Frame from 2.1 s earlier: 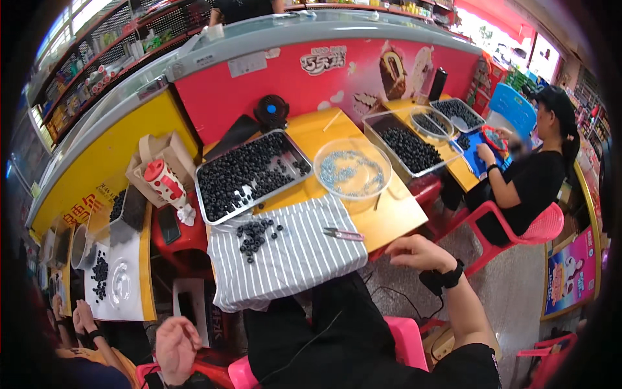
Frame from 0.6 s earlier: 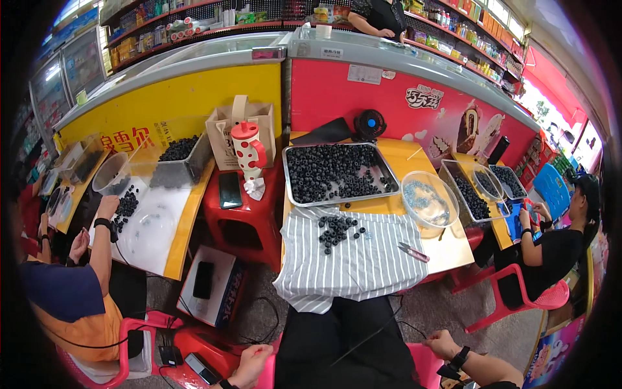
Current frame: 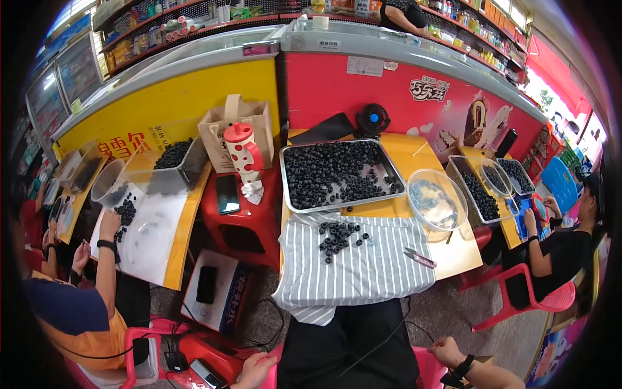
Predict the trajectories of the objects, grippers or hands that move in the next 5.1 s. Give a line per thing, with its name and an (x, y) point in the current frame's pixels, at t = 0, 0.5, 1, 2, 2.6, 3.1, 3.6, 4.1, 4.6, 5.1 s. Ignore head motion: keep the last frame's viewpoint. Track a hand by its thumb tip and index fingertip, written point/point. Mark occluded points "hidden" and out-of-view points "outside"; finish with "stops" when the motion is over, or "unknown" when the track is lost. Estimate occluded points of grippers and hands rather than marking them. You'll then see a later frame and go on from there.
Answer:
left hand: (275, 359)/(276, 357) (261, 366)/(258, 361) (267, 351)/(267, 348) (271, 347)/(273, 347) (268, 346)/(268, 348) (271, 344)/(269, 344) (274, 348)/(271, 347) (320, 291)/(323, 284) (345, 282)/(348, 277) (353, 276)/(358, 271)
right hand: (429, 350)/(431, 351) (430, 353)/(429, 352) (428, 334)/(429, 336) (424, 331)/(428, 332) (423, 334)/(427, 335) (425, 330)/(428, 332) (427, 333)/(429, 335) (385, 269)/(385, 262) (360, 263)/(363, 259) (372, 271)/(370, 264)

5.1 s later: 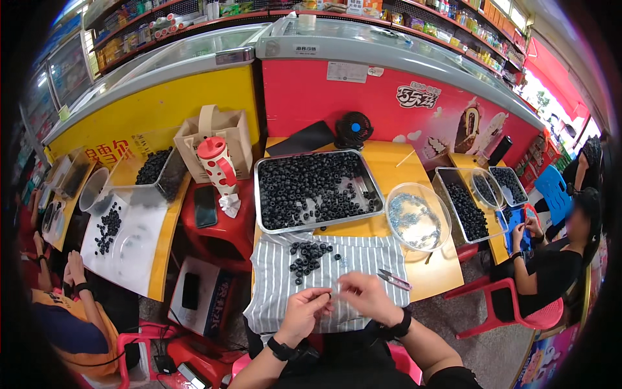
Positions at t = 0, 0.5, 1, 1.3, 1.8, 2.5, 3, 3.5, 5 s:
left hand: (325, 295)/(330, 290) (317, 289)/(325, 287) (335, 291)/(340, 284) (335, 291)/(338, 288) (335, 291)/(335, 288) (327, 280)/(331, 283) (323, 288)/(329, 284) (327, 297)/(331, 293) (317, 294)/(323, 287)
right hand: (343, 292)/(342, 284) (343, 276)/(345, 273) (345, 288)/(340, 283) (344, 292)/(341, 286) (346, 292)/(341, 287) (352, 291)/(349, 287) (345, 293)/(342, 291) (336, 301)/(336, 299) (356, 284)/(356, 280)

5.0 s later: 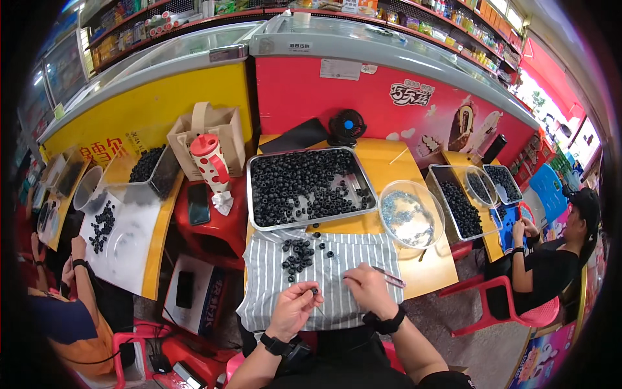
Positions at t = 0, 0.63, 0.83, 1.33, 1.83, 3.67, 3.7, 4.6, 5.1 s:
small black bead: hidden (338, 286) (336, 287) (324, 294) (324, 299) stops
right hand: (350, 282)/(349, 277) (348, 287)/(348, 283) (337, 291)/(338, 286) (326, 299)/(328, 296) (323, 304)/(325, 297) (328, 303)/(328, 298) (329, 302)/(328, 297) (328, 303)/(329, 302) (330, 301)/(329, 295)

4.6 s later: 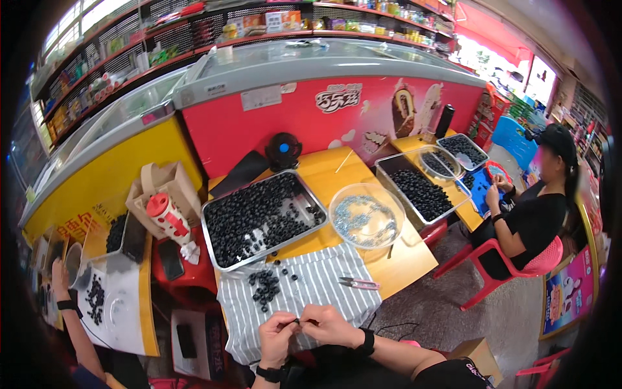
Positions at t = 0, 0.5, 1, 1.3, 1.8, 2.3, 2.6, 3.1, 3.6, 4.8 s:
left hand: (295, 324)/(294, 320) (295, 321)/(294, 309) (288, 326)/(289, 310) (286, 319)/(291, 306) (290, 318)/(298, 312) (289, 315)/(295, 310) (296, 314)/(298, 304) (291, 315)/(296, 306) stops
right hand: (304, 323)/(305, 322) (304, 321)/(301, 316) (295, 332)/(286, 324) (331, 301)/(327, 292) (375, 252)/(375, 246) (285, 292)/(284, 286) (301, 312)/(298, 305) (301, 317)/(295, 309) (301, 319)/(294, 310) (305, 313)/(303, 309)

